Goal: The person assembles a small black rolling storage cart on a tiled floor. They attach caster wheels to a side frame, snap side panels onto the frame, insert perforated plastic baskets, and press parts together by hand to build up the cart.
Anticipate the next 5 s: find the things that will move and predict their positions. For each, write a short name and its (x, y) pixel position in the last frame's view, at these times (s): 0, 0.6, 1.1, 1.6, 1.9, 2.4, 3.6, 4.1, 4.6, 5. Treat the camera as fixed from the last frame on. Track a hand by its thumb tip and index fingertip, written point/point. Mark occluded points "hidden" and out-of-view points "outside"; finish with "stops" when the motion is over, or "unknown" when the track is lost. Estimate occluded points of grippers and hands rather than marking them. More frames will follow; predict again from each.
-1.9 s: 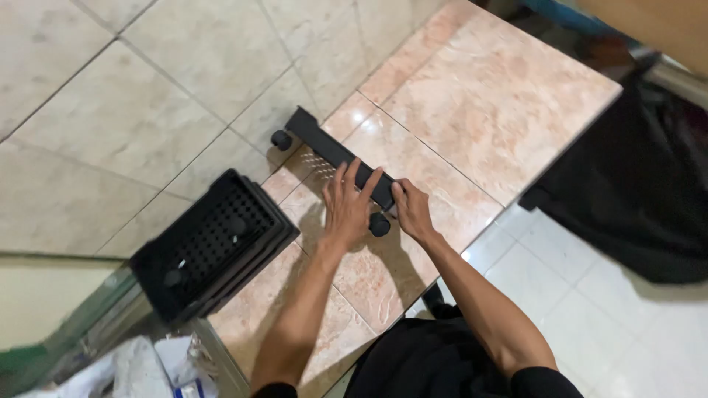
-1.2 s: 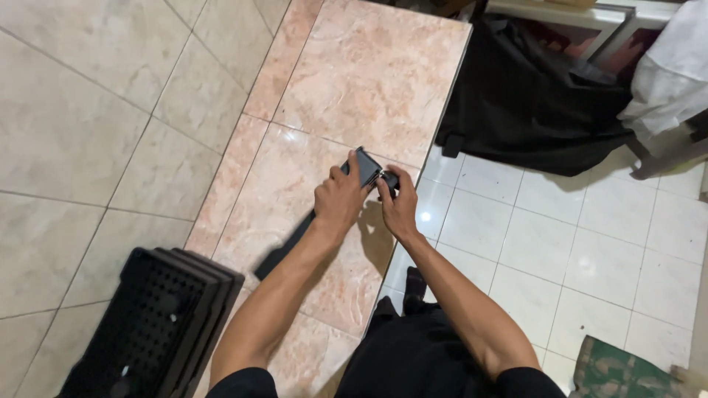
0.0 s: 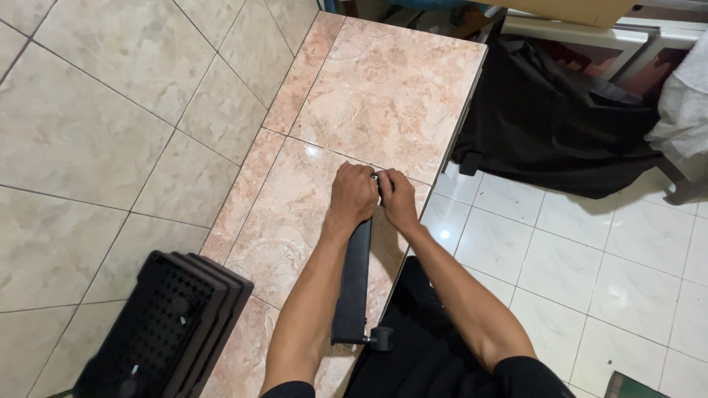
right hand: (381, 169)/(379, 170) (380, 173)/(378, 184) (380, 173)/(382, 178) (380, 172)/(383, 176) (379, 170)/(383, 174) (379, 172)/(378, 186) stops

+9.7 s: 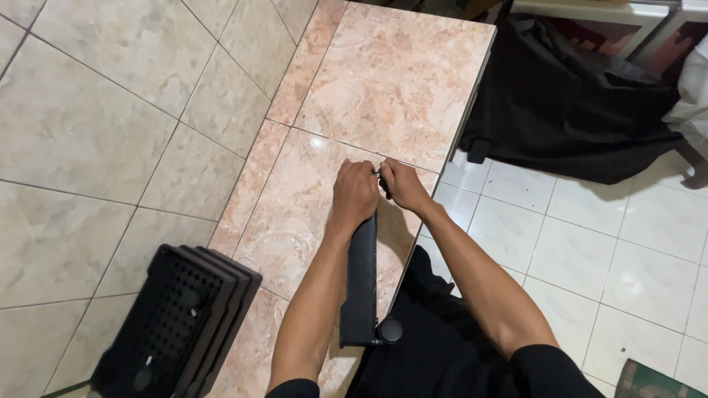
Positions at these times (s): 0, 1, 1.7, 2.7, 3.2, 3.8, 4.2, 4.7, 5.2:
black perforated plastic basket: (361, 256) (361, 261) (360, 262) (358, 262) (359, 262) (359, 263) (368, 237) (354, 202) (363, 146)
black caster wheel: (385, 182) (382, 183) (382, 185) (381, 184) (382, 186) (389, 184) (335, 159) (281, 193) (317, 208)
left hand: (370, 173)/(371, 176) (370, 175)/(371, 175) (369, 177)/(370, 177) (368, 177)/(369, 178) (367, 177)/(370, 177) (391, 192)/(387, 169) (340, 166)/(327, 159) (285, 187)/(265, 190) (316, 196)/(311, 201)
right hand: (380, 167)/(382, 181) (378, 169)/(381, 171) (378, 173)/(380, 185) (380, 166)/(384, 172) (378, 167)/(380, 179) (405, 161)/(389, 169) (351, 245)/(361, 209) (364, 184)/(352, 171) (339, 187)/(359, 173)

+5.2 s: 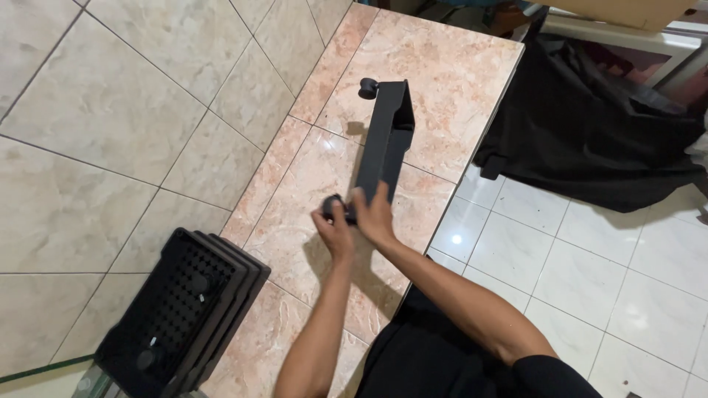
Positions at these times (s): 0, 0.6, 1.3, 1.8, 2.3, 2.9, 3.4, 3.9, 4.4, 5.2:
black caster wheel: (333, 207) (369, 202) (375, 204) (371, 200) (362, 208) (359, 203) (362, 205) (369, 205) stops
left hand: (333, 195)/(328, 199) (379, 187)/(379, 194) (376, 188)/(381, 193) (377, 187)/(378, 188) (356, 194)/(368, 202) (364, 189)/(368, 193) (366, 192)/(370, 201) (371, 194)/(373, 194) (372, 195)/(378, 200) (374, 193)/(374, 207)
right hand: (357, 188)/(377, 176) (394, 172)/(398, 174) (396, 170)/(401, 173) (396, 168)/(402, 169) (382, 172)/(390, 173) (383, 173)/(389, 177) (386, 170)/(391, 174) stops

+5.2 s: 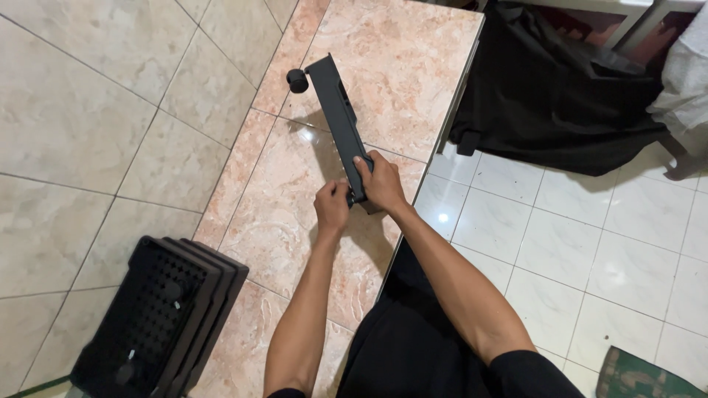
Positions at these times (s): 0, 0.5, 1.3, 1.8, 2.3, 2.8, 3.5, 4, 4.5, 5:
black perforated plastic basket: (342, 130) (344, 129) (345, 127) (352, 125) (361, 124) (355, 127) (352, 128) (347, 129) (351, 127) (358, 128)
black caster wheel: (345, 197) (345, 194) (345, 189) (355, 191) (359, 180) (354, 188) (347, 189) (348, 194) (349, 188) (356, 190)
left hand: (345, 181)/(347, 194) (348, 183)/(346, 181) (349, 177)/(353, 188) (362, 183)/(361, 181) (365, 168)/(366, 178) (357, 174)/(357, 172) (349, 174)/(349, 177) (348, 180)/(353, 191) (351, 174)/(351, 180) (354, 177)/(361, 190)
right hand: (358, 158)/(365, 162) (361, 157)/(365, 163) (366, 152)/(371, 160) (371, 150)/(376, 157) (385, 147)/(387, 156) (374, 151)/(377, 159) (368, 153)/(372, 161) (364, 154)/(369, 160) (370, 153)/(373, 160) (377, 151)/(380, 158)

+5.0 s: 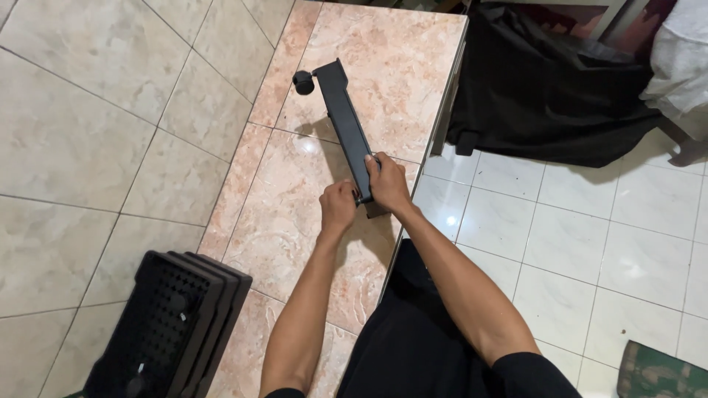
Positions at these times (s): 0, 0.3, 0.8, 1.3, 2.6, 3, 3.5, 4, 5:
black caster wheel: (352, 195) (353, 193) (351, 192) (338, 201) (343, 199) (338, 196) (352, 200) (344, 196) (345, 192)
left hand: (348, 182)/(356, 194) (349, 177)/(358, 190) (344, 176)/(352, 184) (329, 186)/(340, 196) (339, 186)/(347, 195) (339, 184)/(343, 193) (351, 183)/(357, 195) (345, 183)/(351, 189) (344, 174)/(348, 182)
right hand: (369, 155)/(372, 162) (373, 154)/(375, 162) (371, 156)/(373, 165) (352, 160)/(357, 166) (358, 158)/(362, 164) (359, 160)/(362, 167) (365, 157)/(368, 163) stops

